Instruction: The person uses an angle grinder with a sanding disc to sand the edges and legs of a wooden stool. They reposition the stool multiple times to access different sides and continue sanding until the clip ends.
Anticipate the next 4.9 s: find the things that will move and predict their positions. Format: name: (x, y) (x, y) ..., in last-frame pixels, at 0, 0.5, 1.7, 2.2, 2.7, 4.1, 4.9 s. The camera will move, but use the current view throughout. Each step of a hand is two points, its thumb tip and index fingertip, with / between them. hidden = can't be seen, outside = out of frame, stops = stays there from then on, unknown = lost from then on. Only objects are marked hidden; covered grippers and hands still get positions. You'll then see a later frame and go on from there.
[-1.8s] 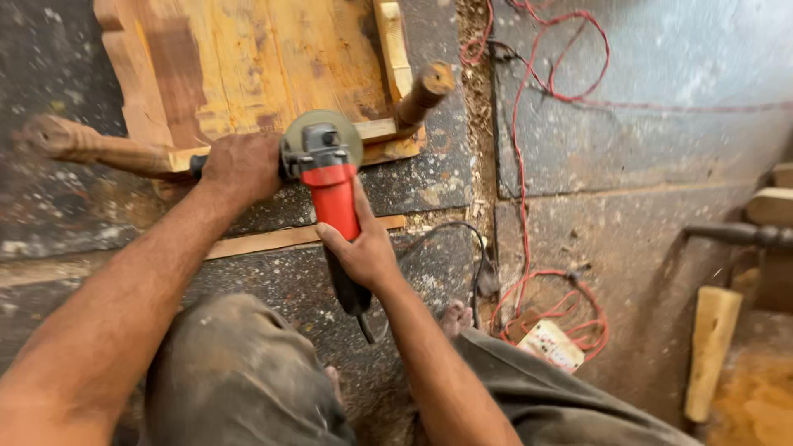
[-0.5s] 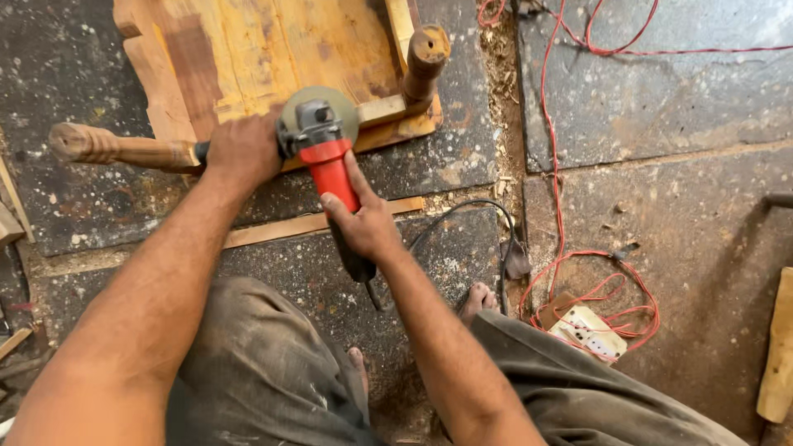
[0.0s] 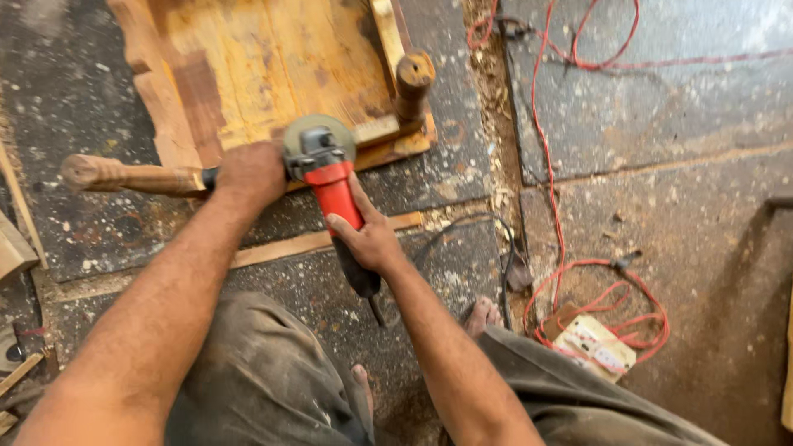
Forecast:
red angle grinder with sanding disc: (332, 193) (330, 176) (468, 167) (339, 224) (398, 208) (326, 211) (349, 217)
left hand: (284, 150)/(283, 141) (283, 146)/(276, 139) (417, 136)/(416, 137) (280, 214)/(278, 210) (343, 189)/(340, 189) (273, 213)/(268, 212) (297, 204)/(297, 212)
right hand: (332, 210)/(354, 166) (333, 203)/(353, 158) (464, 199)/(490, 154) (335, 253)/(349, 202) (386, 237)/(406, 187) (325, 237)/(334, 187) (353, 246)/(366, 200)

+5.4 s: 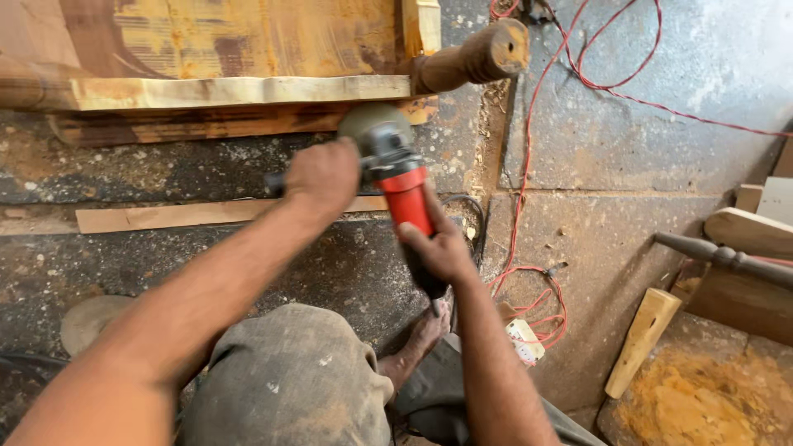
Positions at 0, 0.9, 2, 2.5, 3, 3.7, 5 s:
red angle grinder with sanding disc: (405, 198) (167, 225) (497, 248) (544, 233) (569, 217) (562, 258) (455, 143)
wooden stool with turned legs: (229, 40) (229, 40) outside outside outside (185, 26) (179, 53)
left hand: (344, 158)/(341, 159) (92, 231)/(75, 226) (133, 143)/(167, 164) outside unknown
right hand: (403, 228)/(426, 181) (178, 277)/(175, 183) (470, 262)/(492, 238) (504, 241)/(538, 207) (534, 226)/(569, 199) (531, 266)/(554, 241) (440, 179)/(463, 151)

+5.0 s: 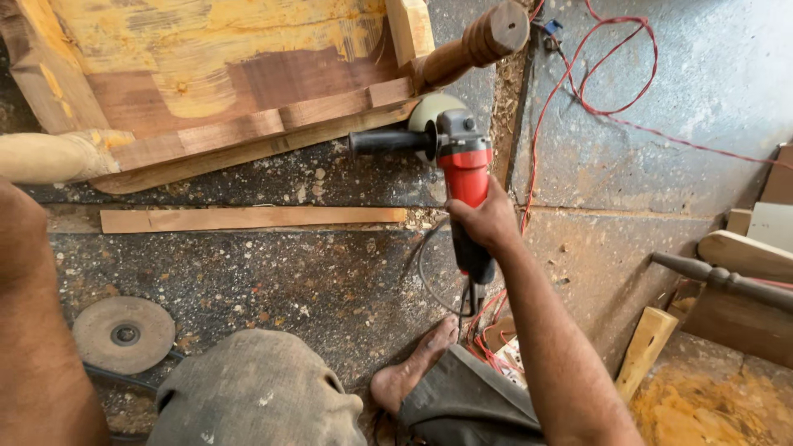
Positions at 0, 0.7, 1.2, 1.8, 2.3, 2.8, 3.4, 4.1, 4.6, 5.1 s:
red angle grinder with sanding disc: (466, 176) (187, 274) (314, 237) (334, 272) (251, 215) (279, 206) (305, 198) (360, 201) (398, 209) (386, 185)
left hand: (174, 204)/(125, 157) (111, 289)/(106, 285) (235, 236)/(235, 241) (252, 246)/(247, 246) (170, 230)/(159, 222) (206, 212)/(194, 207) (247, 197)/(237, 188) (285, 190)/(271, 183) (326, 183)/(327, 191) (302, 175)/(288, 175)
right hand: (449, 209)/(472, 184) (196, 315)/(212, 250) (301, 280)/(325, 230) (313, 296)/(340, 234) (232, 260)/(230, 160) (264, 247)/(262, 144) (293, 243)/(287, 137) (355, 248)/(380, 167) (381, 247)/(413, 177) (377, 232)/(401, 153)

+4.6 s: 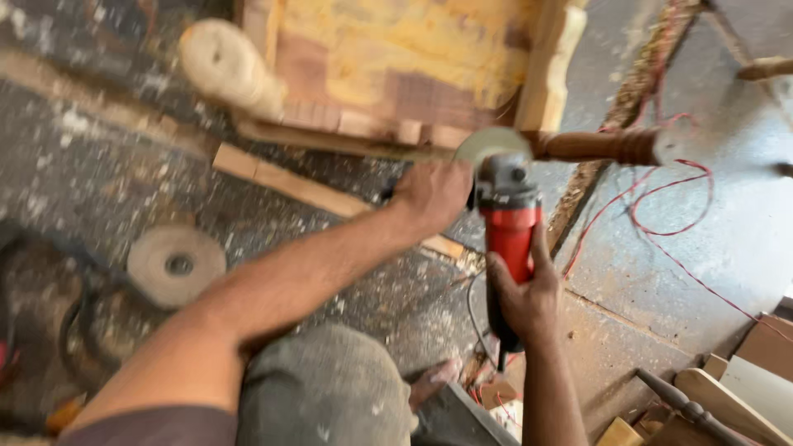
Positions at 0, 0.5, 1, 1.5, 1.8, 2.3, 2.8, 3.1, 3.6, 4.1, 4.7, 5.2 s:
red angle grinder with sanding disc: (509, 235) (514, 212) (466, 251) (475, 250) (470, 237) (413, 281) (408, 279) (361, 251) (387, 254) (414, 189) outside outside
wooden stool with turned legs: (399, 56) (399, 56) (399, 56) (399, 56) (399, 56) (399, 56) (399, 56) (399, 56) (399, 56) outside outside outside
left hand: (450, 184)/(443, 190) (432, 167)/(418, 161) (407, 183)/(404, 172) (445, 186)/(432, 172) (432, 172)/(419, 156) (369, 218)/(363, 203) (347, 261)/(342, 239) (285, 209)/(279, 198) (317, 201)/(310, 199) outside outside unknown
right hand: (486, 261)/(538, 216) (505, 248)/(552, 194) (451, 286)/(509, 245) (471, 267)/(510, 230) (478, 259)/(510, 218) (402, 307)/(430, 255) (388, 305)/(408, 276) (328, 273)/(363, 237) (356, 268)/(393, 235) (390, 214)/(412, 191) outside outside

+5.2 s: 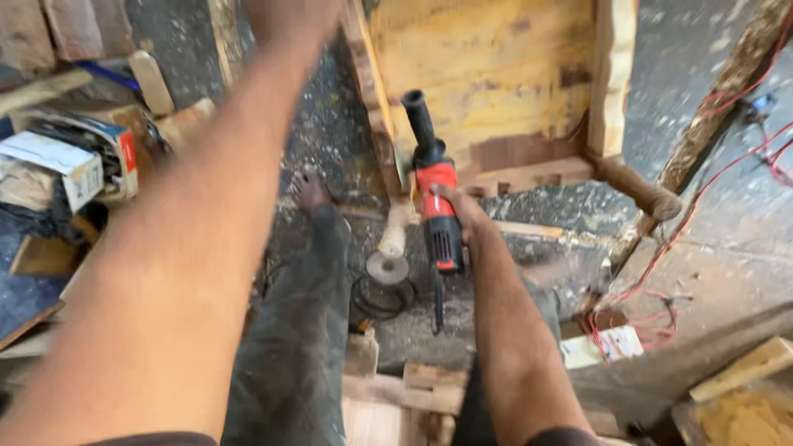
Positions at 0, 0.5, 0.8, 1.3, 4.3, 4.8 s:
red angle grinder with sanding disc: (435, 188) (408, 139) (396, 111) (396, 96) (421, 155) (412, 153)
wooden stool with turned legs: (483, 74) (487, 53) (486, 26) (485, 9) (487, 43) (495, 47)
left hand: (310, 25)/(285, 5) outside outside outside outside outside
right hand: (433, 192)/(427, 199) (404, 135)/(401, 147) (392, 108)/(389, 117) (388, 103)/(389, 108) (419, 149)/(414, 160) (407, 151)/(405, 157)

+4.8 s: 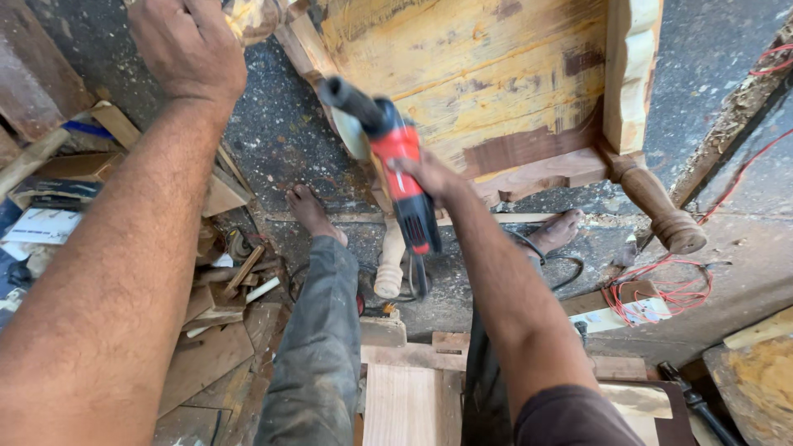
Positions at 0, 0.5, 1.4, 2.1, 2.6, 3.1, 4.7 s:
red angle grinder with sanding disc: (396, 161) (430, 219) (445, 215) (445, 63) (380, 25) outside (492, 23)
wooden stool with turned legs: (471, 81) (463, 83) (478, 78) (444, 76) hidden hidden (495, 59)
right hand: (390, 167)/(391, 162) (422, 215)/(422, 205) (436, 211)/(433, 205) (439, 93)/(460, 42) (397, 54)/(383, 2) (502, 37)/outside (479, 63)/(508, 13)

